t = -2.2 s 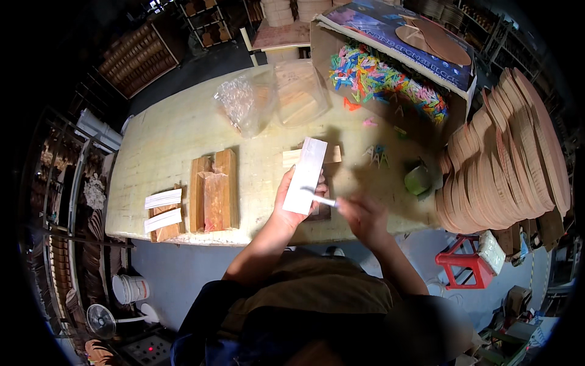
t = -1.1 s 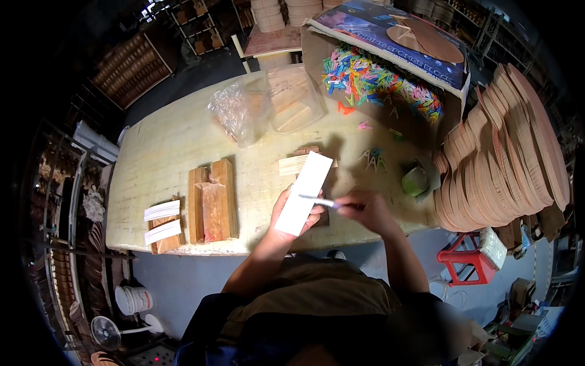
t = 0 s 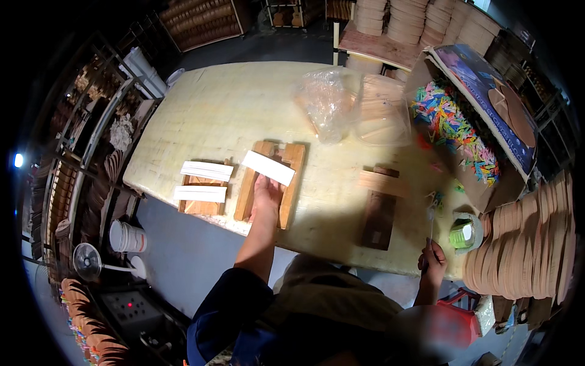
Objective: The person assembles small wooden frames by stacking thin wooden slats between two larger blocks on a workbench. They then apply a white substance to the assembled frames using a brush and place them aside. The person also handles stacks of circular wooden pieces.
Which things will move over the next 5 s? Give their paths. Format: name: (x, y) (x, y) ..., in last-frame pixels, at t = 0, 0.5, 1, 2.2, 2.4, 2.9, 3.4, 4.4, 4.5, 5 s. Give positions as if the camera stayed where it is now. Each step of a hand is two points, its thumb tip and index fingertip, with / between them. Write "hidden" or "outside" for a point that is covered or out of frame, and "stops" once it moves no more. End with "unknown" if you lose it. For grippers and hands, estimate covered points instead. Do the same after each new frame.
bundle of thin wooden slats: (382, 184) (382, 184) (385, 184) (380, 208) (385, 207) (419, 224) (436, 232) (416, 230) (417, 231) (412, 228)
white and purple toothbrush: (430, 238) (432, 247) (439, 263) (469, 253) (467, 252) (464, 248) (441, 262) (437, 241) (454, 226) (454, 230)
left hand: (261, 175)/(264, 170) (327, 184)/(325, 171) (374, 189)/(379, 177) (371, 213)/(373, 200) (377, 212)/(376, 198) (417, 215)/(419, 223) (436, 222)/(442, 236) (411, 219)/(421, 234) (412, 220)/(421, 236) (407, 216)/(419, 232)
right hand: (428, 246)/(426, 242) (431, 253)/(429, 248) (438, 268)/(436, 264) (466, 259)/(468, 255) (465, 248)/(465, 246) (463, 244)/(461, 251) (444, 268)/(448, 263) (438, 251)/(440, 244) (452, 239)/(456, 233) (450, 242)/(453, 235)

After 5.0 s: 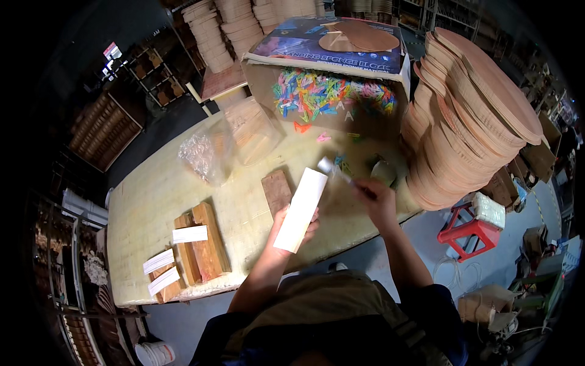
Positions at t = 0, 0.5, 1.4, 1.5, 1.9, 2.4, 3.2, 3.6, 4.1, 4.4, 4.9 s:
bundle of thin wooden slats: (301, 210) (294, 202) (283, 199) (284, 200) (281, 199) (283, 200) (282, 205) (275, 205) (272, 205) (290, 214) (283, 218)
white and purple toothbrush: (349, 181) (328, 214) (306, 244) (316, 229) (312, 240) (316, 235) (305, 238) (308, 225) (311, 241) (335, 180) (368, 192)
left hand: (289, 204)/(315, 207) (282, 196)/(307, 198) (274, 196)/(299, 193) (276, 197)/(300, 195) (273, 197)/(296, 193) (274, 198)/(300, 197) (273, 202)/(296, 200) (269, 199)/(292, 197) (263, 201)/(289, 197) (278, 212)/(305, 211) (267, 220)/(292, 214)
right hand: (353, 194)/(352, 186) (340, 219)/(336, 212) (320, 242)/(314, 234) (327, 236)/(322, 227) (326, 239)/(321, 233) (330, 238)/(326, 232) (319, 234)/(314, 226) (317, 235)/(312, 226) (322, 245)/(316, 237) (339, 192)/(339, 184) (367, 193)/(369, 191)

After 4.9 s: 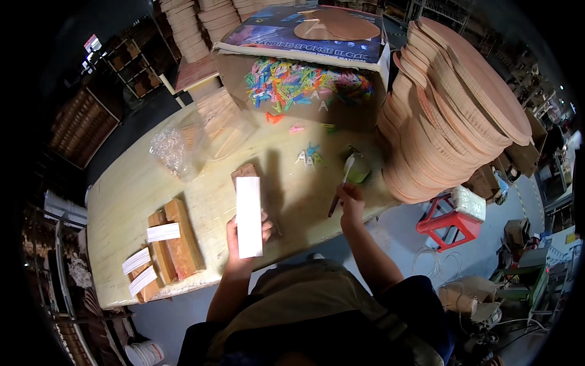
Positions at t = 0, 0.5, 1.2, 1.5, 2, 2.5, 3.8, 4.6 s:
bundle of thin wooden slats: (249, 217) (192, 252) (173, 252) stops
ukulele-shaped wooden panel: (483, 78) (483, 78) (483, 78) (483, 78) (483, 78) (483, 78) (484, 78) (291, 186)
left hand: (235, 218)/(261, 210) (190, 259)/(194, 240) (179, 260)/(178, 254) (182, 265)/(183, 264) (275, 224)/(276, 217) (371, 187)/(375, 194) (472, 149)/(494, 114) (259, 210)/(252, 198)
right hand: (340, 185)/(342, 184) (353, 195)/(357, 186) (343, 201)/(345, 195) (342, 211)/(346, 203) (374, 180)/(376, 180) (380, 186)/(379, 190) (520, 89)/(517, 102) (364, 182)/(364, 156)

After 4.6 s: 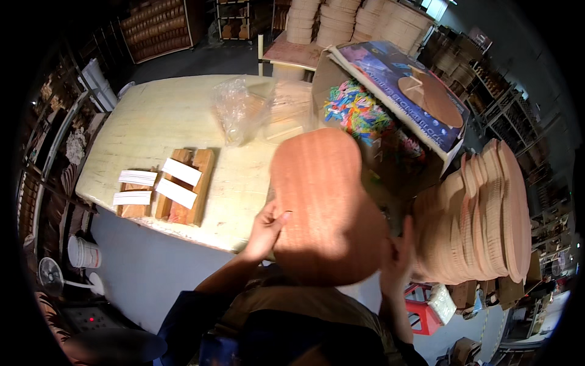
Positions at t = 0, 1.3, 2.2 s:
ukulele-shaped wooden panel: (325, 209) (284, 209) (284, 209)
left hand: (288, 212)/(287, 197) (213, 216)/(212, 209) (240, 213)/(242, 207)
right hand: (387, 243)/(400, 223) (338, 198)/(336, 191) (375, 251)/(384, 237)

